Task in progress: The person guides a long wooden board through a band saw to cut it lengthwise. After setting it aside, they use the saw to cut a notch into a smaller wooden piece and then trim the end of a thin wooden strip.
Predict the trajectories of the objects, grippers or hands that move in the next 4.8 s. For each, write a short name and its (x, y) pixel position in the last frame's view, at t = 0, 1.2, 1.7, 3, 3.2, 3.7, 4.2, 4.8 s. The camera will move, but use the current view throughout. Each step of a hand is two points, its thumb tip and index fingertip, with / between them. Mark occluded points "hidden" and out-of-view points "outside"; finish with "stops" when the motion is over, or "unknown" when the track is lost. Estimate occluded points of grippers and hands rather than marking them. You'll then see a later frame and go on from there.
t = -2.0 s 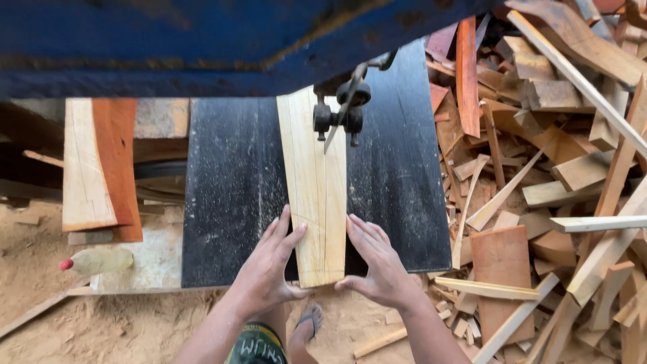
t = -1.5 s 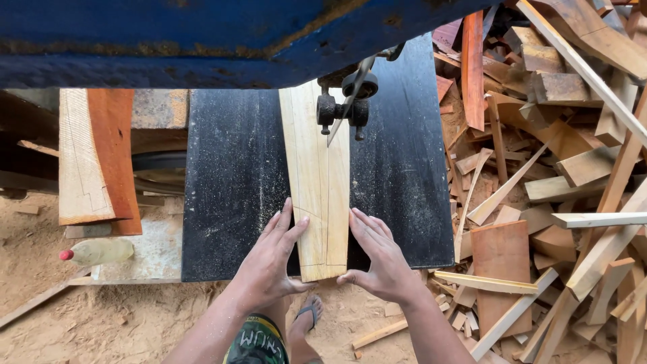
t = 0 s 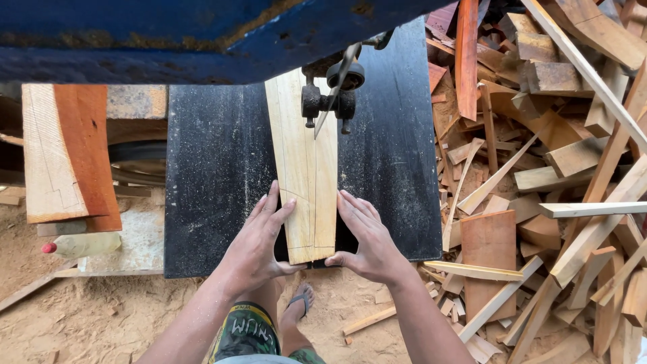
left hand: (299, 271)/(293, 197) (304, 260)/(292, 190) (303, 253)/(291, 185) (303, 243)/(291, 174) (303, 242)/(291, 173) (303, 240)/(291, 169) (305, 235)/(291, 166) (302, 231)/(290, 161)
right hand: (324, 267)/(340, 194) (324, 259)/(338, 185) (323, 252)/(337, 181) (323, 245)/(337, 170) (323, 243)/(337, 169) (324, 238)/(337, 165) (325, 235)/(337, 164) (323, 229)/(337, 158)

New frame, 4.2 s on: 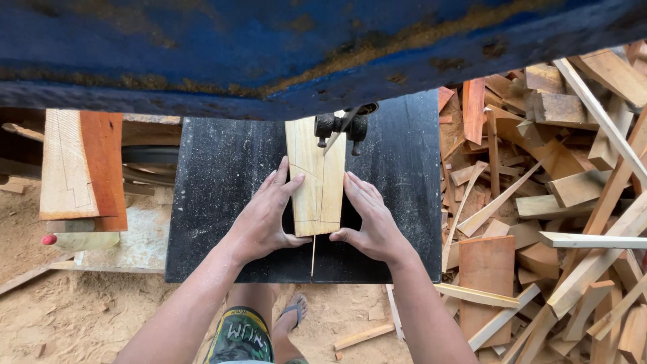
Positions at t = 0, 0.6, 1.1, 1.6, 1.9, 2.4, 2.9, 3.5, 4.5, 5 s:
left hand: (310, 242)/(301, 173) (306, 237)/(301, 168) (307, 232)/(300, 162) (307, 229)/(300, 159) (308, 225)/(301, 155) (307, 221)/(301, 152) (306, 217)/(302, 146) (306, 212)/(301, 140) (307, 202)/(302, 133) (310, 199)/(304, 137)
right hand: (329, 243)/(346, 173) (328, 237)/(346, 168) (327, 231)/(346, 164) (327, 228)/(345, 159) (328, 225)/(345, 158) (330, 219)/(346, 154) (329, 213)/(346, 151) (330, 207)/(345, 150) (331, 196)/(346, 142) (332, 192)/(343, 143)

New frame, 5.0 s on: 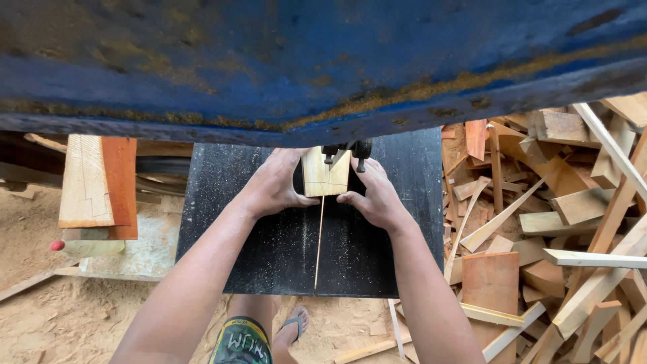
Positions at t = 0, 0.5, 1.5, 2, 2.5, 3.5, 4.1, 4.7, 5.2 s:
pale wooden board: (326, 173) (325, 173) (327, 163) (336, 152) (349, 151) (248, 133) (217, 162) stops
long curved pale wooden strip: hidden hidden hidden hidden hidden (411, 188) (388, 269) (399, 279) (436, 275)
left hand: (314, 205)/(309, 145) (319, 207)/(308, 142) (320, 197)/(315, 128) (315, 184)/(317, 126) (327, 184)/(338, 126) (250, 150)/(236, 117) outside outside/(200, 327) (250, 333)/(273, 300)
right hand: (336, 198)/(347, 152) (336, 195)/(341, 159) (338, 185)/(344, 152) (347, 174)/(352, 135) (350, 173)/(349, 136) (403, 283)/(413, 268) outside (429, 317)/(440, 306) (478, 235)/(467, 230)

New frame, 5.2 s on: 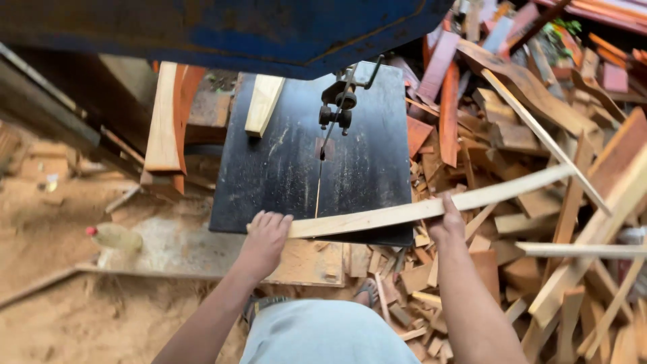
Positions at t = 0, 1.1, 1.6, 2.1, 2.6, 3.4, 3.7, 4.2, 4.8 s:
long curved pale wooden strip: (414, 211) (454, 182) (453, 175) (452, 173) (450, 171) (449, 169) (448, 166) stops
left hand: (270, 241)/(290, 215) (376, 181)/(367, 170) (375, 171)/(366, 165) (372, 169)/(366, 162) (370, 166)/(365, 161) (372, 165)/(365, 158) (374, 164)/(367, 154) (370, 163)/(365, 156) (367, 160)/(364, 154)
right hand: (450, 194)/(442, 194) (463, 171)/(452, 176) (465, 166)/(452, 171) (465, 164)/(451, 169) (463, 161)/(451, 166) (464, 159)/(450, 166) (463, 157)/(450, 163) stops

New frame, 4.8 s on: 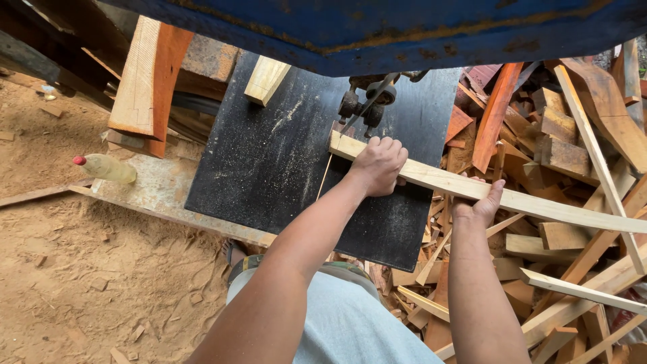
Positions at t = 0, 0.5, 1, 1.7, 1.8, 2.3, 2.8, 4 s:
long curved pale wooden strip: (488, 194) (488, 192) (486, 192) (488, 189) (488, 189) (485, 186) (498, 244) hidden
small pale wooden offcut: hidden hidden hidden hidden hidden (329, 127) (333, 123) (307, 193)
left hand: (393, 170)/(390, 163) (390, 167)/(389, 163) (387, 164)/(389, 159) (387, 159)/(387, 156) (386, 159)/(387, 155) (390, 161)/(387, 150) (403, 245)/(406, 217) (316, 212)/(313, 193)
right hand: (508, 180)/(489, 184) (507, 179)/(488, 182) (506, 179)/(485, 180) (504, 177)/(482, 177) (503, 177)/(482, 177) (501, 174)/(479, 173) (509, 231)/(491, 229) unknown

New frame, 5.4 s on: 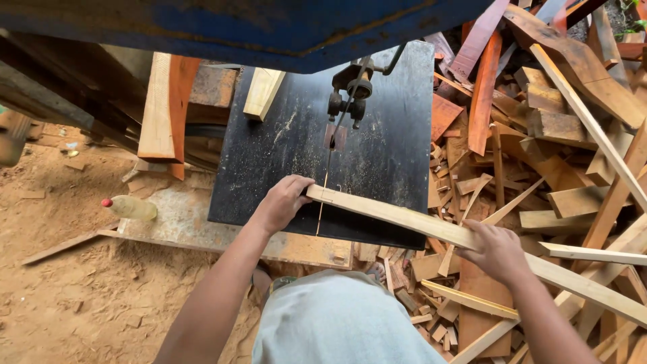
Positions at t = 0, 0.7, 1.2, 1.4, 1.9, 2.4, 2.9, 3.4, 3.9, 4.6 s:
long curved pale wooden strip: (475, 241) (479, 184) (477, 168) (478, 169) (477, 167) (477, 168) (476, 166) (477, 165) (474, 166) (472, 164)
left hand: (308, 198)/(311, 180) (320, 161)/(319, 142) (320, 151)/(319, 133) (320, 150)/(319, 132) (320, 148)/(319, 131) (319, 147)/(319, 129) (319, 147)/(318, 129) (317, 146)/(318, 128) (316, 146)/(317, 128) (314, 141)/(316, 123)
right hand: (457, 251)/(465, 219) (440, 188)/(440, 161) (436, 176)/(438, 148) (436, 174)/(437, 147) (436, 172)/(436, 146) (433, 173)/(434, 146) (433, 171)/(433, 144) (434, 169)/(434, 142) (432, 172)/(432, 144) (428, 169)/(430, 141)

